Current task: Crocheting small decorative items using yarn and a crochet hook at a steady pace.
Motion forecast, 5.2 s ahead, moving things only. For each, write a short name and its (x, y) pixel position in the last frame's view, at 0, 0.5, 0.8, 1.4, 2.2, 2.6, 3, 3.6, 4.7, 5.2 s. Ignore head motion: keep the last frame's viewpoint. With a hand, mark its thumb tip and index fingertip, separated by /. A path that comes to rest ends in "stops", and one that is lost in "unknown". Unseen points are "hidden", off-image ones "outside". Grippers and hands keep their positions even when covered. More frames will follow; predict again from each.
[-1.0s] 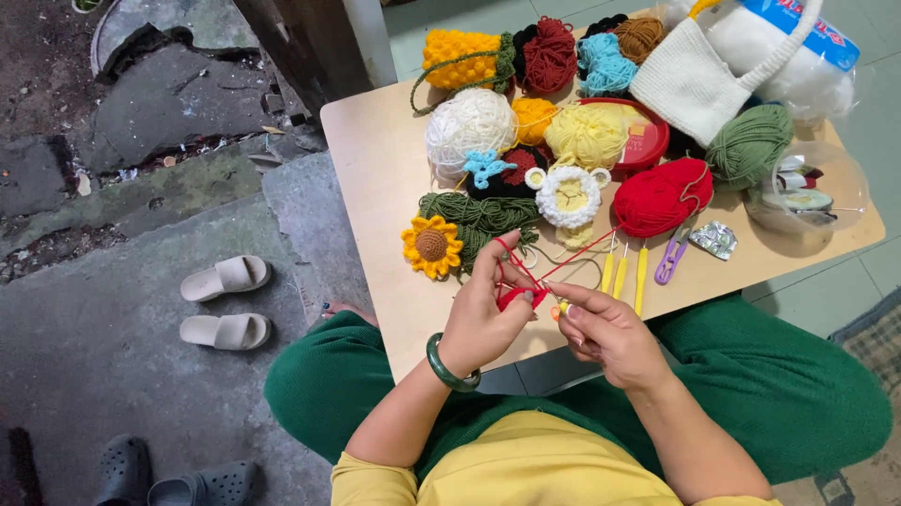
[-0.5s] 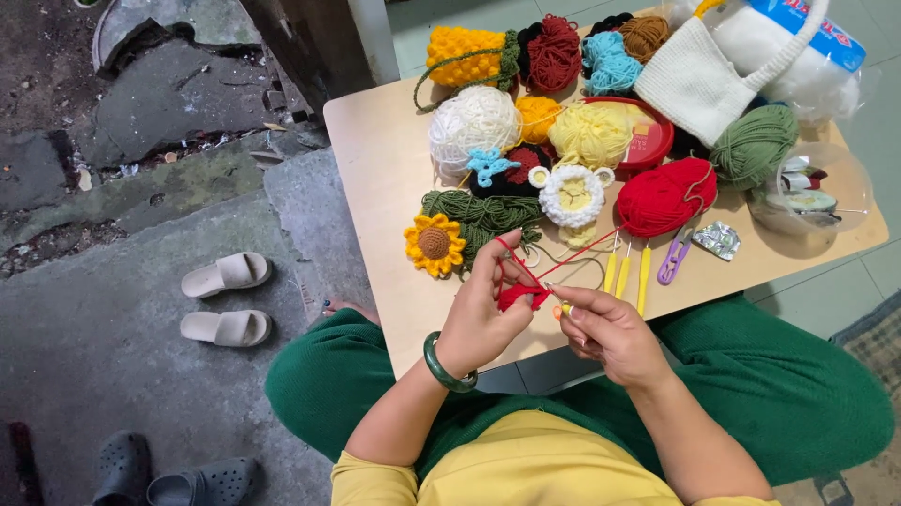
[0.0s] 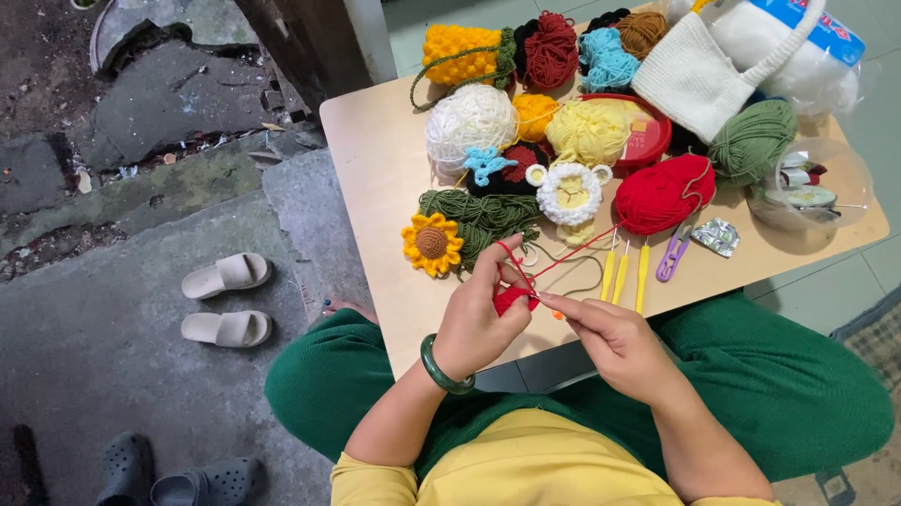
small red crochet piece: (512, 299) (525, 295) (524, 294) (527, 287) (507, 290) (522, 296) (534, 292) (511, 291) stops
left hand: (519, 303)/(518, 236) (524, 294)/(532, 243) (524, 290)/(531, 243) (536, 285)/(509, 241) (515, 291)/(485, 220) (525, 297)/(508, 224) (543, 293)/(506, 230) (518, 291)/(496, 222) (521, 302)/(522, 235) (520, 300)/(523, 239)
right hand: (575, 317)/(539, 292) (577, 313)/(544, 287) (574, 314)/(545, 285) (568, 310)/(547, 280) (570, 312)/(536, 287) (571, 313)/(548, 290) (569, 304)/(561, 277) (564, 309)/(549, 294) (569, 316)/(547, 289) (573, 323)/(540, 297)

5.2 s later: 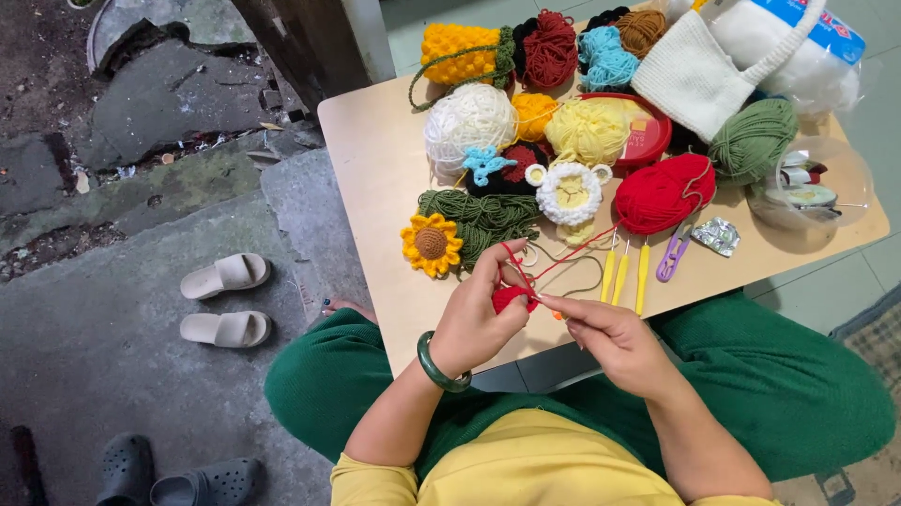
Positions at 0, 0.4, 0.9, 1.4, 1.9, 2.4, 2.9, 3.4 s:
small red crochet piece: (511, 298) (516, 296) (529, 295) (533, 290) (529, 293) (524, 291) (517, 287) (513, 288)
left hand: (519, 301)/(523, 240) (520, 303)/(524, 242) (523, 297)/(540, 256) (531, 288)/(530, 249) (539, 291)/(499, 236) (536, 290)/(501, 224) (523, 288)/(501, 222) (523, 288)/(510, 224)
right hand: (573, 324)/(540, 298) (571, 316)/(536, 291) (574, 317)/(545, 292) (566, 312)/(544, 281) (567, 307)/(550, 278) (565, 306)/(549, 277) (572, 313)/(541, 283) (562, 317)/(539, 284)

